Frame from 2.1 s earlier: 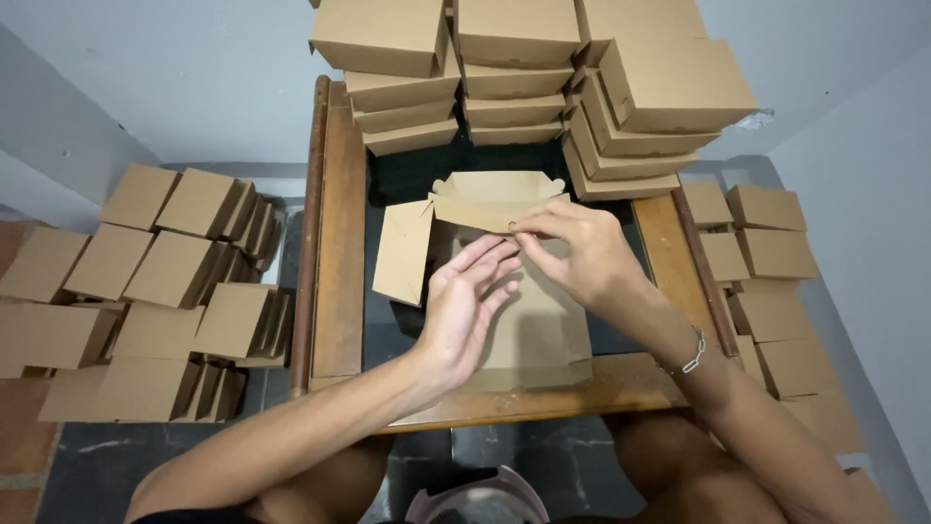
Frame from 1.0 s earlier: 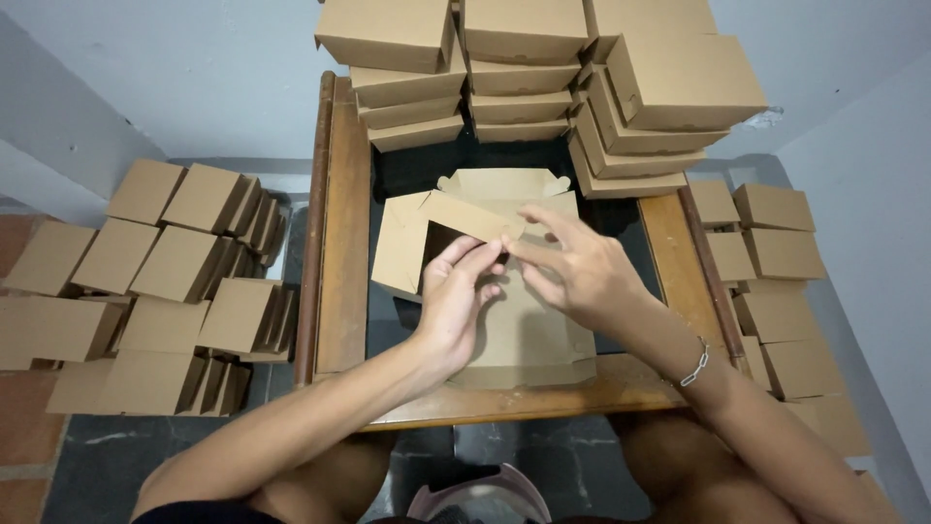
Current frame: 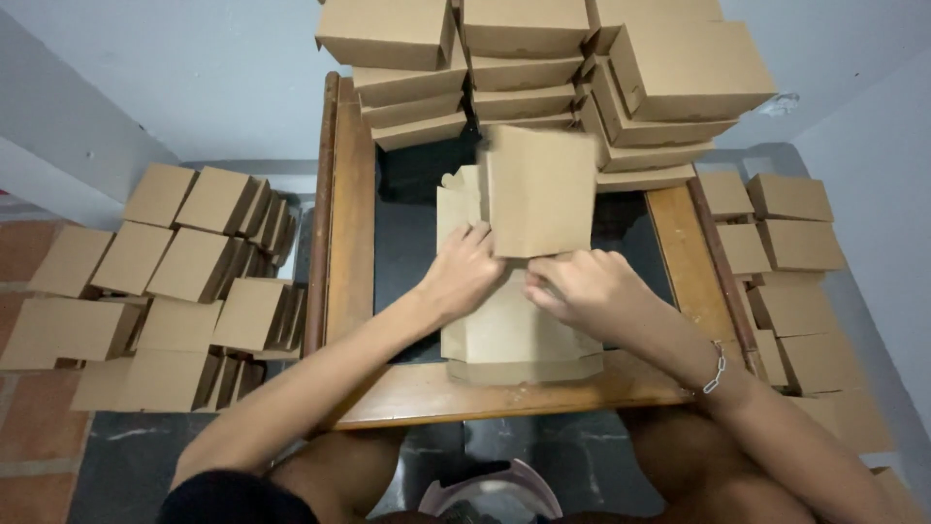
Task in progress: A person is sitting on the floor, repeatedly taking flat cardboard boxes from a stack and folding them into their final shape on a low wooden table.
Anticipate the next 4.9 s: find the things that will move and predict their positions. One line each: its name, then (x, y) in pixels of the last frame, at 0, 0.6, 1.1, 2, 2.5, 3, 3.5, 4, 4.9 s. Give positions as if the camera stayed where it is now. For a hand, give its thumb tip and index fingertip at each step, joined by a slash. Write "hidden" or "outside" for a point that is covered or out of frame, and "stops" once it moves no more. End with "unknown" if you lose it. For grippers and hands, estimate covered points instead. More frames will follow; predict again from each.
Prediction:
brown cardboard box: (538, 196) (552, 251) (539, 247) (541, 253) (540, 258) (543, 252) (544, 213) (492, 255) (503, 267)
left hand: (503, 263)/(502, 258) (493, 272)/(494, 274) (497, 280)/(499, 258) (502, 284)/(493, 254) (504, 285)/(498, 253) (510, 290)/(500, 252) (539, 349)/(536, 282) (503, 292)/(448, 217) (499, 320)/(477, 243)
right hand: (534, 287)/(542, 285) (529, 364)/(547, 352) (553, 243)/(553, 218) (559, 249)/(557, 210) (555, 251)/(554, 216) (571, 229)/(557, 203) (611, 206)/(604, 188) (512, 289)/(523, 245) (537, 346)/(503, 239)

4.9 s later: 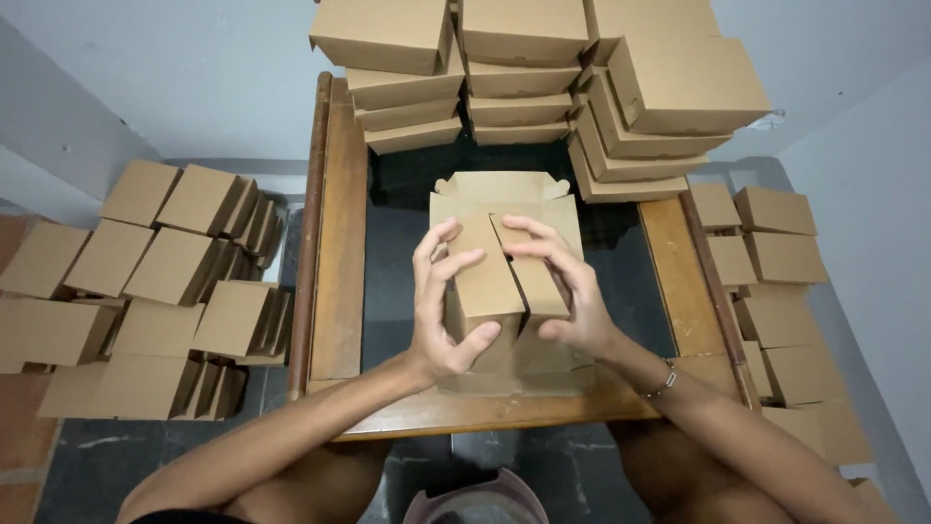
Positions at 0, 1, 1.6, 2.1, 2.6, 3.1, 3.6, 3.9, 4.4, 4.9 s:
brown cardboard box: (506, 277) (510, 284) (527, 287) (531, 287) (531, 284) (534, 280) stops
left hand: (502, 330)/(481, 252) (513, 386)/(494, 242) (525, 389)/(505, 238) (550, 377)/(552, 282) (557, 369)/(563, 298) (563, 361)/(549, 292) (551, 343)/(538, 293) (551, 341)/(538, 290) (552, 341)/(543, 289) (540, 357)/(540, 285)
right hand: (541, 357)/(505, 247) (577, 401)/(524, 209) (573, 393)/(532, 236) (569, 394)/(532, 233) (574, 388)/(536, 229) (580, 379)/(544, 228) (579, 376)/(547, 224) (578, 381)/(547, 226) (584, 374)/(553, 222) (585, 375)/(548, 224)

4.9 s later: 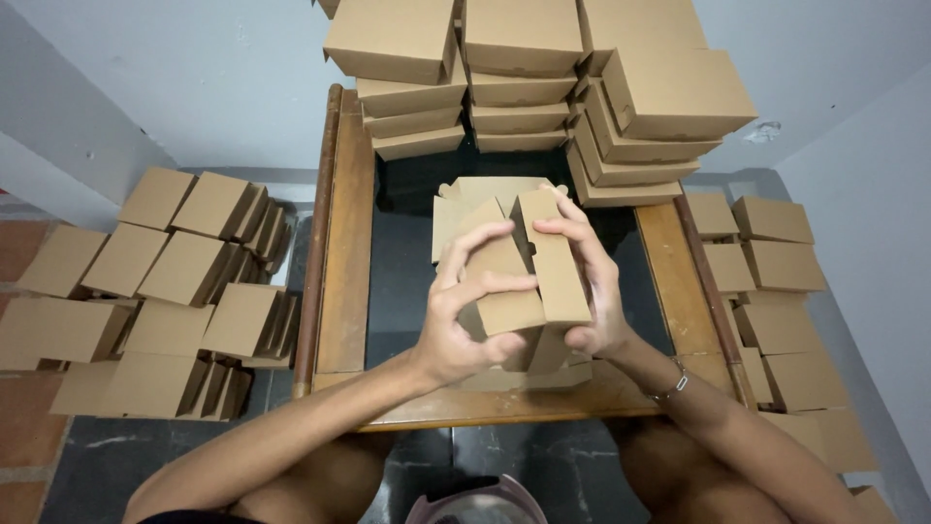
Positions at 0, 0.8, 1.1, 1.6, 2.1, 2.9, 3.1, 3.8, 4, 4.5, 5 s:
brown cardboard box: (525, 271) (514, 287) (507, 284) (508, 237) (513, 238) (514, 257) (513, 256) (499, 242) stops
left hand: (533, 346)/(533, 280) (482, 242)/(481, 230) (467, 233)/(469, 216) (483, 277)/(455, 218) (503, 274)/(483, 204) (493, 316)/(490, 212) (493, 313)/(480, 209) (494, 292)/(472, 214) (487, 297)/(466, 216) (484, 293)/(463, 204) (487, 288)/(451, 183)
right hand: (575, 362)/(541, 224) (554, 385)/(520, 245) (542, 360)/(516, 241) (513, 277)/(548, 194) (526, 277)/(548, 210) (499, 307)/(480, 273) (487, 307)/(466, 273) (491, 289)/(519, 219) (459, 299)/(465, 207) (449, 298)/(442, 243) (502, 229)/(506, 197)

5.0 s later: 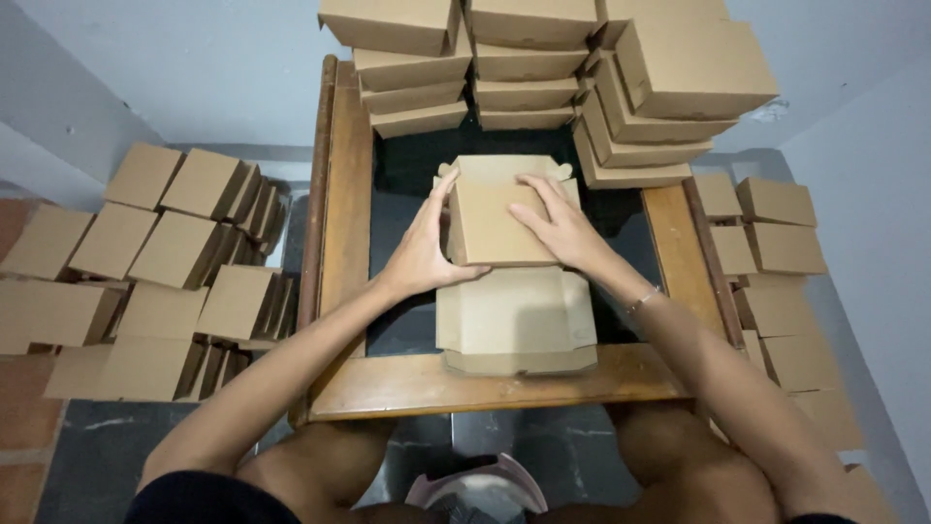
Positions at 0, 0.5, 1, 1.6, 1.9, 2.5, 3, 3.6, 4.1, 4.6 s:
brown cardboard box: (505, 221) (514, 230) (568, 185) (769, 50) stops
flat die-cut cardboard box blank: (512, 288) (512, 288) (512, 288) (512, 288) (532, 272) (544, 284) (535, 283) stops
left hand: (495, 273)/(458, 162) (506, 278)/(463, 176) (555, 240)/(497, 143) (630, 137)/(610, 67) (533, 220)/(518, 170) (538, 232)/(499, 175) (532, 227)/(505, 171) (500, 201)/(505, 166) (494, 198)/(508, 167) (488, 203)/(504, 160)
right hand: (510, 210)/(514, 177) (520, 275)/(564, 193) (590, 230)/(607, 197) (758, 159)/(807, 115) (667, 495)/(657, 487) (618, 481)/(641, 481) (604, 486)/(643, 495) (543, 208)/(542, 168) (549, 202)/(550, 168) (548, 203)/(553, 178)

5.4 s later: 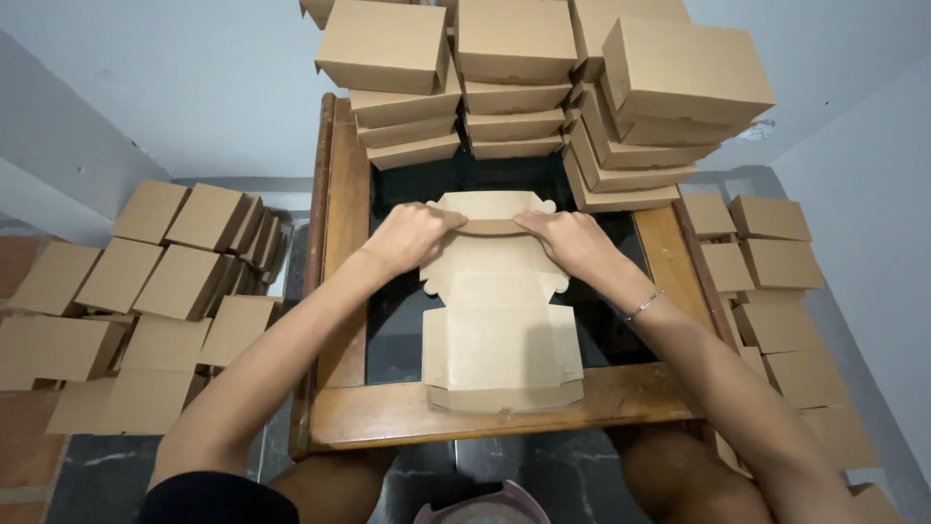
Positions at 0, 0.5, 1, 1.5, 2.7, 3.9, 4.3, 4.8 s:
left hand: (448, 228)/(456, 228) (509, 299)/(505, 248) (523, 324)/(525, 285) (500, 312)/(514, 261) (522, 310)/(504, 232) (495, 234)/(500, 205) (484, 229)/(498, 203) (477, 230)/(510, 227)
right hand: (537, 226)/(514, 220) (524, 251)/(514, 228) (471, 259)/(457, 236) (504, 281)/(500, 231) (523, 277)/(522, 242) (482, 322)/(473, 276) (483, 296)/(475, 267) (479, 320)/(472, 275)

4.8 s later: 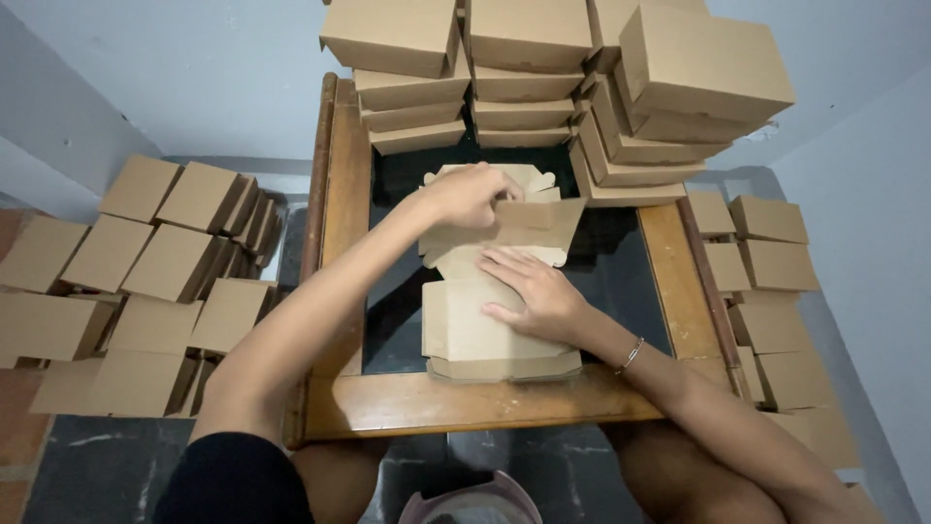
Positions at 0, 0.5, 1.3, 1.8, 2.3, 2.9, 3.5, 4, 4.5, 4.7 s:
left hand: (484, 218)/(518, 216) (517, 268)/(551, 243) (512, 296)/(543, 258) (500, 305)/(515, 255) (461, 267)/(490, 242) (428, 254)/(462, 238) (444, 279)/(459, 247) (431, 238)/(444, 221) (406, 238)/(429, 239) (404, 249)/(428, 244)
right hand: (483, 310)/(477, 263) (490, 337)/(483, 284) (514, 344)/(515, 327) (511, 287)/(506, 240) (561, 268)/(538, 248) (569, 249)/(547, 241) (566, 255)/(549, 247) (567, 244)/(569, 242) (577, 242)/(570, 238) (582, 240)/(569, 236)

